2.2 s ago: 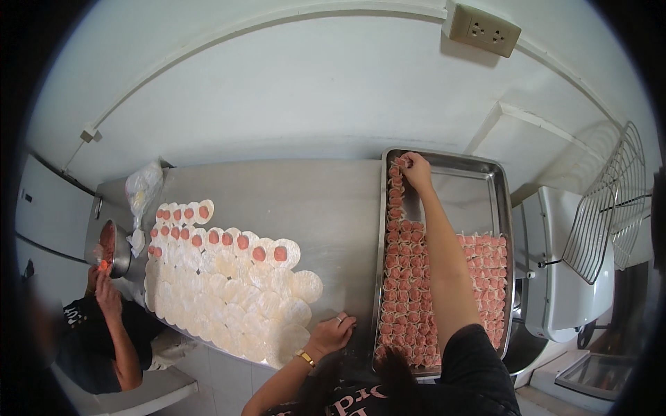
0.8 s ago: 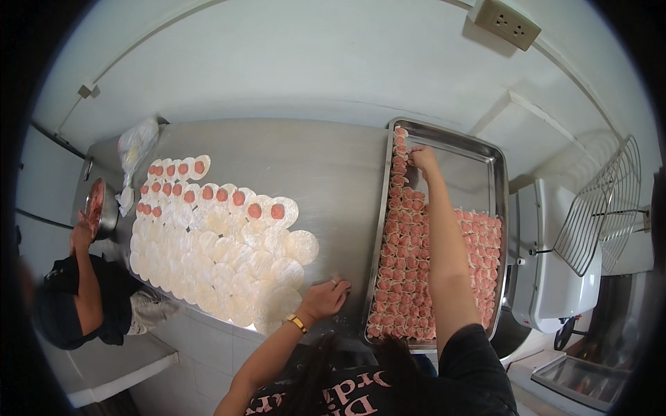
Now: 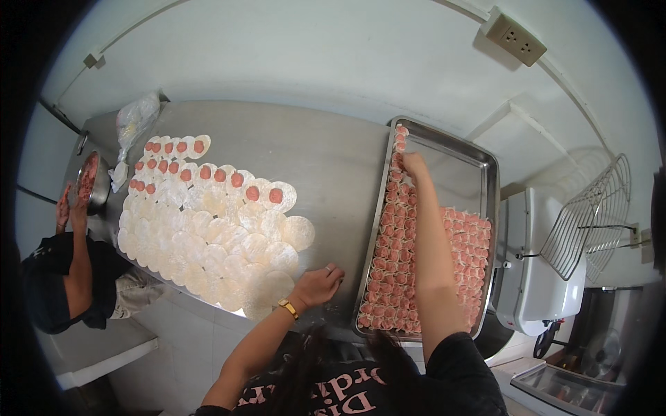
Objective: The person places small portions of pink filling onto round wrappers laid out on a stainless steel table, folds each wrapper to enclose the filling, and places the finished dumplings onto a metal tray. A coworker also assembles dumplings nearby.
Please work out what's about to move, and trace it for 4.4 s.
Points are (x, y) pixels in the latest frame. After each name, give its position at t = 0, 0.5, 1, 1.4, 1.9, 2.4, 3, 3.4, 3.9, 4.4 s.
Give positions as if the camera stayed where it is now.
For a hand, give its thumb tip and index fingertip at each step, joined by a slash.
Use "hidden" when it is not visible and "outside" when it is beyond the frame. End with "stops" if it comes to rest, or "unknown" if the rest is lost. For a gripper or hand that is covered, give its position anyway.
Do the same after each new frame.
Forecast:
left hand: (339, 281)/(341, 275) (339, 281)/(340, 275) (339, 281)/(340, 274) (341, 280)/(340, 275) (333, 280)/(338, 270) (205, 298)/(207, 293) (215, 304)/(217, 296) (219, 310)/(222, 302) (223, 317)/(226, 309) (229, 326)/(230, 319)
right hand: (399, 155)/(399, 162) (405, 148)/(400, 156) (417, 137)/(399, 141) (420, 138)/(419, 138) (387, 318)/(384, 301) (377, 321)/(376, 303) (384, 297)/(384, 277) (389, 274)/(387, 256) (395, 244)/(393, 226) (399, 215)/(395, 196)

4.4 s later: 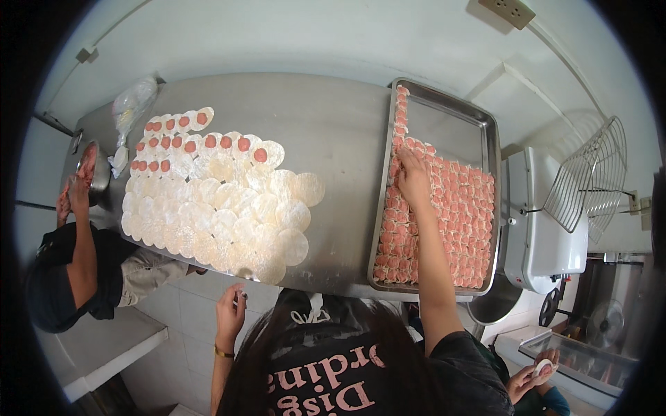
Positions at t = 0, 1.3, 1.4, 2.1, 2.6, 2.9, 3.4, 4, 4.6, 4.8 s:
round wrapper with pink filling: (202, 119) (202, 119) (202, 119) (203, 119) (256, 128) (309, 243) (335, 263) (330, 262) stops
left hand: (241, 295)/(242, 287) (243, 311)/(242, 304) (244, 308)/(242, 300) (200, 321)/(199, 315) (236, 237)/(241, 224) (307, 233)/(316, 226) (328, 259)/(336, 251) (324, 261)/(330, 250) (328, 257)/(328, 249) (325, 259)/(326, 247)
right hand: (405, 170)/(400, 152) (401, 101)/(399, 90) (373, 104)/(372, 95) (219, 122)/(225, 115) (294, 126)/(291, 127) (341, 243)/(338, 243) (349, 272)/(352, 262) (342, 266)/(345, 256) (340, 269)/(344, 259) (350, 266)/(355, 254)

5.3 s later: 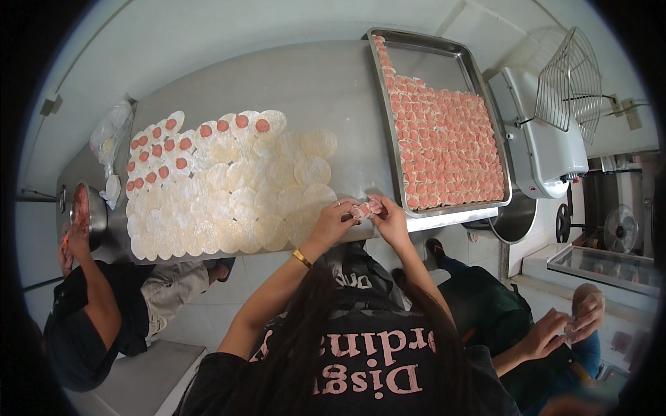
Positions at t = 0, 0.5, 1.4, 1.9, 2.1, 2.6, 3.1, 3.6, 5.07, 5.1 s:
round wrapper with pink filling: (365, 209) (367, 215) (370, 213) (369, 214) (366, 213) (366, 213) (363, 215) (367, 210) (437, 86) (437, 86)
left hand: (358, 220)/(356, 211) (363, 222)/(357, 212) (366, 221)/(359, 210) (366, 219)/(362, 206) (366, 220)/(363, 206) (363, 218)/(362, 206) (365, 216)/(364, 206) (295, 199)/(292, 187) (300, 245)/(296, 236) (299, 245)/(296, 236)
right hand: (369, 217)/(371, 195) (373, 219)/(370, 206) (376, 215)/(370, 200) (380, 219)/(373, 203) (380, 215)/(372, 202) (377, 219)/(370, 202) (376, 216)/(368, 201) (373, 217)/(369, 203) (430, 92)/(424, 90) (430, 91)/(424, 90)

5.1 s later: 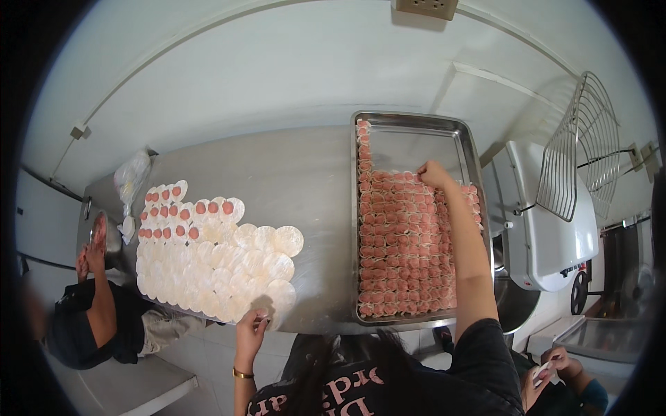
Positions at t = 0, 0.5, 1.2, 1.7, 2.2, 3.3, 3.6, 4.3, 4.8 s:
round wrapper with pink filling: (178, 191) (178, 191) (178, 189) (196, 186) (297, 300) (314, 303) (313, 305) (316, 309) (318, 312)
left hand: (264, 321)/(263, 313) (250, 316)/(248, 308) (202, 352)/(200, 347) (208, 286)/(210, 280) (301, 289)/(309, 283) (314, 299)/(318, 288) (312, 299)/(313, 293) (319, 308)/(317, 303) (325, 314)/(321, 302)
right hand: (422, 176)/(417, 174) (432, 164)/(432, 162) (197, 185)/(202, 177) (230, 172)/(227, 172) (332, 299)/(331, 292) (332, 306)/(330, 296) (332, 303)/(335, 294) (330, 313)/(334, 296) (338, 316)/(336, 299)

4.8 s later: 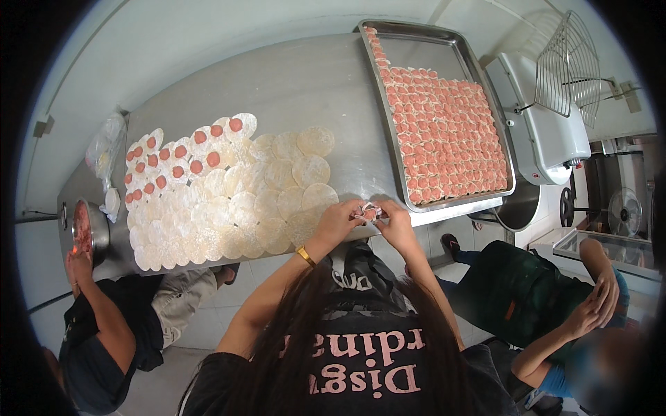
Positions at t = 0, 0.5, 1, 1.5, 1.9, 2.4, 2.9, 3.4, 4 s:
round wrapper with pink filling: (368, 213) (370, 212) (372, 210) (370, 210) (385, 171) (435, 70) (438, 78) (434, 78) hidden
left hand: (367, 220)/(359, 209) (369, 221)/(362, 207) (368, 217)/(362, 206) (365, 214)/(360, 205) (334, 219)/(329, 212) (326, 239)/(321, 234) (334, 235)/(330, 227) (328, 247)/(324, 240) (254, 265)/(251, 259)
right hand: (378, 221)/(374, 203) (379, 218)/(372, 201) (380, 214)/(375, 203) (381, 217)/(372, 198) (388, 180)/(385, 165) (436, 74)/(434, 67) (437, 80)/(432, 75) (437, 79)/(431, 77) (325, 48)/(319, 43)

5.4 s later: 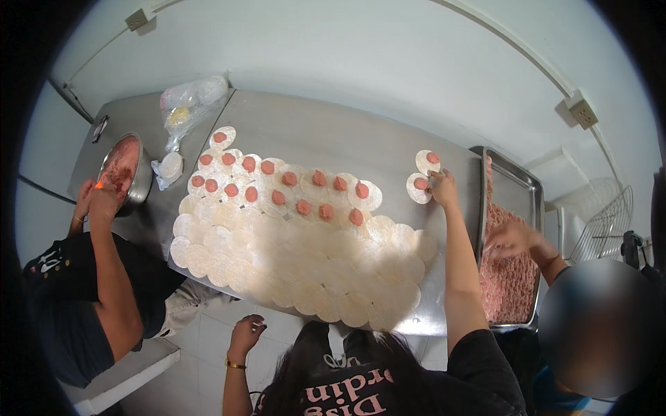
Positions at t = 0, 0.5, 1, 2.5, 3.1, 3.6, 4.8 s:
round wrapper with pink filling: (420, 187) (457, 236) stops
round wrapper with pink filling: (429, 161) (444, 185) (460, 212) stops
left hand: (265, 327)/(261, 322) (272, 344)/(268, 338) (308, 266)/(311, 265) (282, 360)/(272, 357) (316, 357)/(305, 353) (314, 376)/(304, 376) (271, 388)/(268, 391)
right hand: (428, 191)/(430, 172) (460, 253)/(461, 242) (313, 112)/(303, 103) (482, 175)/(475, 160) (461, 224)/(461, 215) (458, 222)/(458, 215) (233, 148)/(243, 135)

